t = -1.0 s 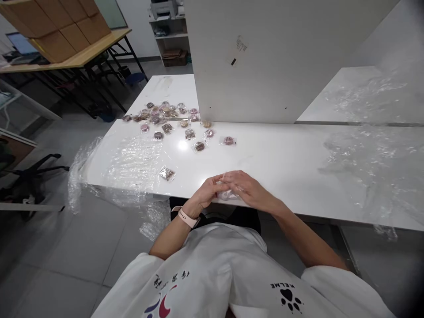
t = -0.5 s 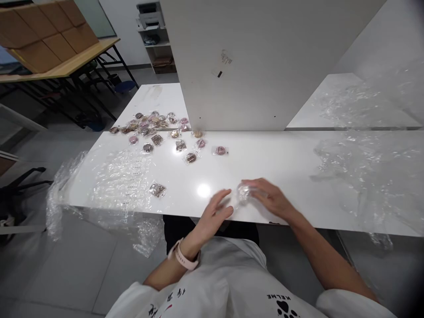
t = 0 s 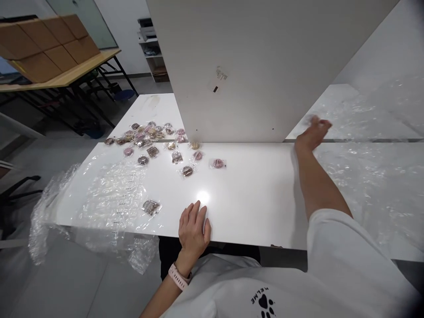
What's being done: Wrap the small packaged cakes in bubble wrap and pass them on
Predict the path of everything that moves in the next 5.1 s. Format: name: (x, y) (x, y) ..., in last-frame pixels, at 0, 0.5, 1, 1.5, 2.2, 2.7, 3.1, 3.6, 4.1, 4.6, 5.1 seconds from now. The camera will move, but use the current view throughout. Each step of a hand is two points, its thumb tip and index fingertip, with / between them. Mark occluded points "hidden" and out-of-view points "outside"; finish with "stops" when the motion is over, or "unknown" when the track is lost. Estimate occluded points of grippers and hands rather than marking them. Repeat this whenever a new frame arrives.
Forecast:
bubble-wrapped cake bundle: (276, 169) (302, 132) (302, 132) (302, 132) hidden hidden hidden hidden hidden hidden hidden
clear bubble wrap sheet: (374, 185) (374, 185) (320, 188) (231, 210) (260, 215) (257, 209) (265, 212) (266, 203) (268, 206) (252, 210) (257, 205)
brown packaged cake: (187, 171) (187, 171) (187, 171) (187, 171) (187, 171) (187, 171) (192, 174) (186, 192) (256, 272) stops
left hand: (205, 220)/(206, 208) (205, 220)/(206, 208) (208, 222)/(215, 216) (198, 224)/(204, 201) (161, 219)/(160, 205) (161, 184)/(170, 179) (192, 179)/(194, 169) (187, 183)/(183, 179) (250, 236)/(249, 202) (195, 239)/(196, 239) (201, 194)/(210, 191)

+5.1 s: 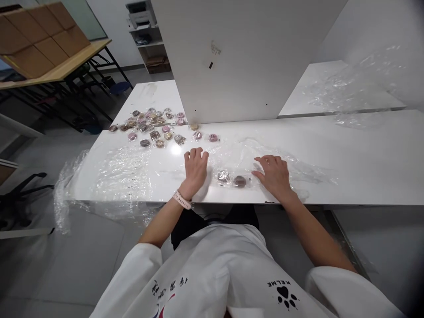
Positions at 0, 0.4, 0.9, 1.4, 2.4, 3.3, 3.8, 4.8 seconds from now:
clear bubble wrap sheet: (252, 168) (254, 167) (253, 173) (247, 173) (261, 172) (241, 168) (240, 171) (246, 166)
left hand: (203, 162)/(210, 161) (220, 179)/(228, 171) (221, 184)/(222, 175) (223, 170)/(220, 169) (229, 186)/(239, 176) (226, 184)/(235, 176) (235, 165)/(229, 163) (245, 163)/(242, 158)
right hand: (254, 168)/(254, 163) (242, 184)/(237, 174) (244, 185)/(242, 177) (245, 171)/(245, 171) (245, 195)/(240, 191) (237, 195)/(231, 175) (245, 167)/(245, 164) (248, 164)/(244, 160)

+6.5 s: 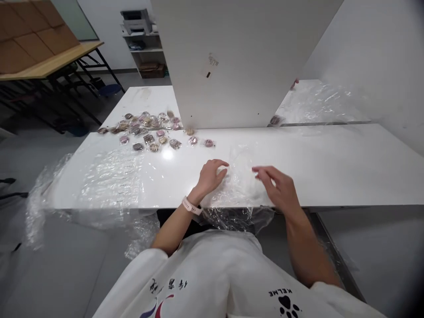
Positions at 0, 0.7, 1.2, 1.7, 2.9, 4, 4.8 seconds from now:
pink packaged cake: (209, 143) hidden hidden (301, 133) (241, 180) (241, 180) (219, 186)
pink packaged cake: (193, 140) hidden hidden (295, 139) (238, 184) (238, 184) (212, 184)
clear bubble wrap sheet: (238, 190) (235, 170) (234, 168) (267, 164) (273, 171) (254, 174) (246, 168)
left hand: (226, 170)/(229, 170) (206, 146)/(205, 145) (219, 152)/(216, 142) (198, 147)/(203, 143) (225, 173)/(223, 159) (213, 206)/(212, 198) (211, 188)/(210, 185)
right hand: (253, 176)/(244, 172) (269, 162)/(277, 157) (234, 188)/(229, 177) (308, 127)/(307, 124) (265, 203)/(258, 202) (254, 197)/(250, 201) (232, 172)/(235, 177)

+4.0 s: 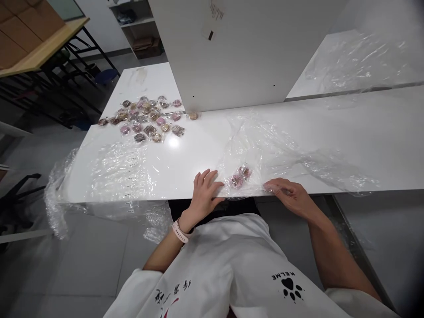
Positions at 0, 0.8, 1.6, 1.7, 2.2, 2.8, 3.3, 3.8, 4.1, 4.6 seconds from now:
pink packaged cake: (244, 172) (229, 176) (224, 171) (222, 172) (230, 180) (230, 186) (228, 168) hidden hidden hidden
pink packaged cake: (237, 180) (220, 174) (216, 172) (215, 172) (220, 178) (220, 184) (221, 165) (222, 167) (223, 169) hidden
clear bubble wrap sheet: (268, 161) (259, 154) (267, 161) (266, 161) (269, 166) (263, 163) (264, 158) (271, 161) (273, 161) (280, 168)
left hand: (223, 197)/(221, 188) (219, 178)/(219, 174) (217, 170)/(222, 171) (220, 173)/(222, 171) (214, 169)/(209, 175) (201, 178)/(200, 183) (220, 164)/(217, 165) (200, 153)/(190, 148) (219, 155)/(219, 153) (239, 184)/(240, 169)
right hand: (268, 186)/(264, 191) (243, 159)/(246, 164) (229, 172)/(227, 171) (229, 172)/(228, 170) (235, 174)/(231, 171) (230, 187)/(227, 179) (231, 162)/(231, 157) (227, 175)/(221, 166) (227, 175)/(221, 167) (257, 189)/(253, 184)

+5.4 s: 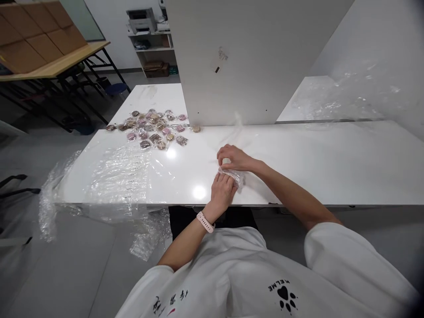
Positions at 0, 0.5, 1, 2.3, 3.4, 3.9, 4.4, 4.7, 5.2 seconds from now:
clear bubble wrap sheet: (233, 174) (226, 162) (237, 171) (283, 116) hidden hidden hidden hidden hidden
clear bubble wrap sheet: hidden hidden hidden (347, 102) (316, 150) (266, 177) (260, 157) (235, 175) (247, 168)
left hand: (235, 185)/(236, 184) (220, 154)/(219, 155) (228, 163)/(228, 164) (247, 165)/(251, 161) (245, 155)/(244, 155) (239, 164)/(238, 168) unknown
right hand: (221, 167)/(224, 167) (236, 160)/(223, 170) (245, 176)/(243, 180) (290, 115)/(291, 115) (252, 187)/(248, 179) (299, 165)/(305, 164) (337, 140)/(300, 152) (278, 155)/(268, 162) (270, 143)/(273, 140)

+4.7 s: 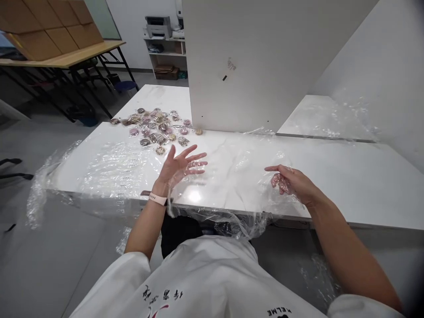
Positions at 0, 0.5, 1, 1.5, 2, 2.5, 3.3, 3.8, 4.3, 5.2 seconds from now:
clear bubble wrap sheet: (232, 181) (244, 175) (252, 173) stops
bunch of packaged cakes: (153, 126) (153, 126) (153, 126) (153, 126) (172, 136) (200, 149) stops
dark packaged cake: hidden hidden hidden hidden hidden (141, 149) (140, 153) hidden hidden (260, 179)
left hand: (176, 143)/(199, 147) (204, 163)/(206, 153) (128, 121)/(112, 121) (127, 109)/(116, 109) unknown
right hand: (275, 165)/(265, 171) (269, 153)/(272, 150) (235, 167)/(232, 160) (235, 169)/(232, 159) (234, 167)/(231, 158) (235, 167)/(233, 160) (207, 182)/(197, 174) (229, 187)/(223, 174) (250, 192)/(244, 179) (265, 163)/(262, 156)

